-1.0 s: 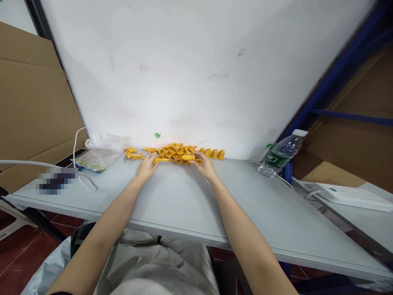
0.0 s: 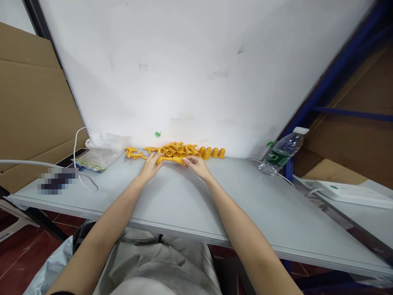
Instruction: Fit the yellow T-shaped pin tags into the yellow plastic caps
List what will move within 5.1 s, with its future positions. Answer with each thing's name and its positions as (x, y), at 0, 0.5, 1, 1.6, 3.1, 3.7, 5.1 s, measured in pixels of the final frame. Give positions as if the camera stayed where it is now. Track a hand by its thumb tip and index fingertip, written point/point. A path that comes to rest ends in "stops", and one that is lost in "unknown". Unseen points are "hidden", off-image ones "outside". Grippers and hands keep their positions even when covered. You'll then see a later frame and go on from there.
yellow T-shaped pin tag: (163, 160) (163, 159) (163, 160) (163, 161) (163, 160) (163, 160) (173, 145)
yellow plastic cap: (179, 161) (178, 159) (179, 160) (179, 158) (178, 159) (178, 159) (188, 149)
left hand: (161, 161)/(164, 155) (161, 161)/(163, 156) (161, 162)/(163, 156) (164, 162)/(164, 157) (166, 161)/(164, 157) (166, 161)/(164, 156) (160, 156)/(158, 146)
right hand: (182, 159)/(183, 163) (183, 157)/(185, 168) (183, 158)/(185, 161) (182, 160)/(181, 153) (183, 154)/(187, 164) (181, 161)/(180, 157) (189, 145)/(189, 150)

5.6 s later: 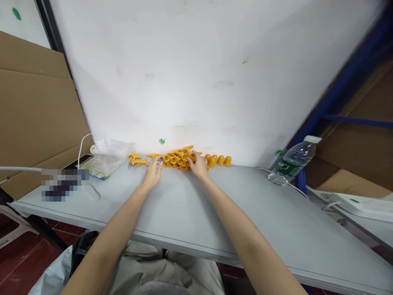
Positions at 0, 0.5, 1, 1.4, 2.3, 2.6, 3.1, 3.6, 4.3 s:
yellow T-shaped pin tag: (133, 159) (133, 159) (133, 159) (133, 160) (141, 152) (153, 158) (162, 167) (162, 168) (167, 168)
yellow plastic cap: hidden hidden (212, 164) (215, 169) (215, 168) (216, 168) (188, 163) (188, 166) (182, 169)
left hand: (162, 163)/(162, 157) (163, 165)/(165, 163) (164, 170)/(165, 174) (143, 167)/(144, 160) (144, 148)/(143, 149) (159, 161)/(155, 158) (162, 168)/(163, 163) (161, 169)/(163, 163) (166, 170)/(167, 163)
right hand: (187, 157)/(190, 152) (210, 159)/(210, 150) (209, 168)/(208, 164) (209, 172)/(210, 168) (209, 172)/(210, 168) (214, 166)/(213, 164) (190, 166)/(192, 159) (190, 170)/(189, 162) (186, 167)/(186, 171)

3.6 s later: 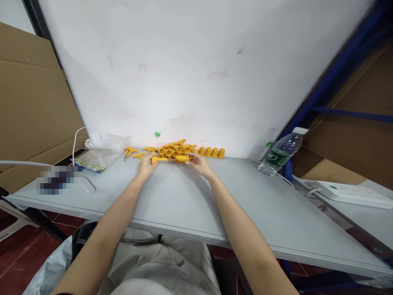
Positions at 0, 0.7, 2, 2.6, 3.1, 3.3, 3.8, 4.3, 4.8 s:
left hand: (157, 161)/(158, 155) (161, 162)/(162, 156) (162, 161)/(162, 156) (164, 162)/(161, 158) stops
right hand: (184, 162)/(184, 154) (180, 159)/(180, 163) (182, 150)/(184, 163) (178, 160)/(178, 155) (180, 160)/(179, 156) (180, 159)/(180, 157) (181, 156)/(182, 161) (181, 154)/(184, 161) (180, 152)/(183, 160)

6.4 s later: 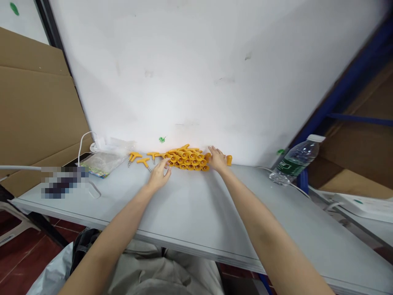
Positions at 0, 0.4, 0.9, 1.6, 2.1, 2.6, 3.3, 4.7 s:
yellow T-shaped pin tag: (144, 161) (144, 161) (144, 161) (144, 161) (144, 161) (145, 163) (155, 172) (165, 169)
yellow plastic cap: (209, 157) (209, 157) (210, 158) (212, 164) (216, 169) (219, 171) (218, 165) (189, 167)
left hand: (169, 169)/(171, 159) (169, 169)/(171, 160) (169, 170)/(172, 162) (169, 170)/(172, 162) (154, 168)/(158, 164) (144, 167)/(148, 163) (152, 175)/(153, 170) (162, 173)/(165, 165)
right hand: (211, 158)/(208, 147) (210, 162)/(206, 155) (211, 160)/(209, 157) (212, 164)/(214, 163) (216, 170)/(217, 168) (214, 170)/(216, 168) (216, 168)/(218, 163) (190, 170)/(188, 162)

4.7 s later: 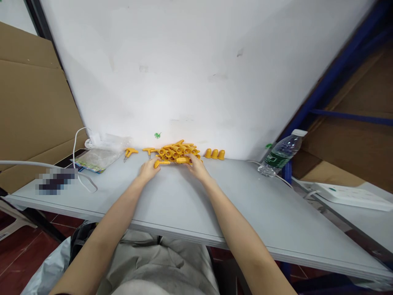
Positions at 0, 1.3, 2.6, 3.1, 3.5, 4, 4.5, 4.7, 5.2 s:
yellow T-shaped pin tag: (160, 163) (162, 162) (163, 161) (162, 161) (162, 161) (163, 161) (171, 144) (191, 132) (168, 139)
yellow plastic cap: (182, 161) (180, 162) (178, 160) (178, 159) (177, 160) (177, 161) (189, 151) (199, 141) (174, 146)
left hand: (157, 167)/(160, 160) (161, 164)/(163, 158) (161, 163)/(163, 157) (165, 163)/(162, 157) (165, 162)/(163, 158) (165, 163)/(164, 158) (164, 159)/(160, 146) (162, 158)/(160, 148) (159, 156)/(159, 150)
right hand: (184, 164)/(182, 156) (185, 151)/(185, 168) (181, 152)/(185, 166) (182, 157)/(180, 152) (181, 158)/(179, 154) (181, 157)/(179, 157) (192, 148)/(193, 151) (201, 141)/(204, 143) (173, 149)/(169, 143)

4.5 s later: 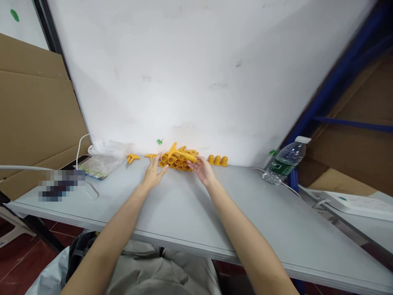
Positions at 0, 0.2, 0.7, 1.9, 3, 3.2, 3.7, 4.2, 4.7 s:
yellow T-shaped pin tag: (174, 151) (193, 139) (170, 146) (169, 150) stops
yellow plastic cap: (191, 157) (201, 148) (176, 153) (174, 156) stops
yellow plastic cap: (211, 160) (211, 160) (211, 160) hidden (211, 162) (211, 165) (213, 171) (190, 162) (179, 172)
left hand: (166, 166)/(163, 153) (164, 165)/(162, 155) (161, 163)/(161, 157) (163, 165)/(164, 159) (163, 165)/(164, 160) (163, 165)/(164, 159) (163, 168)/(165, 165) (160, 171)/(162, 172) (136, 165)/(134, 159)
right hand: (195, 155)/(196, 157) (203, 148)/(206, 150) (175, 155)/(172, 150) unknown

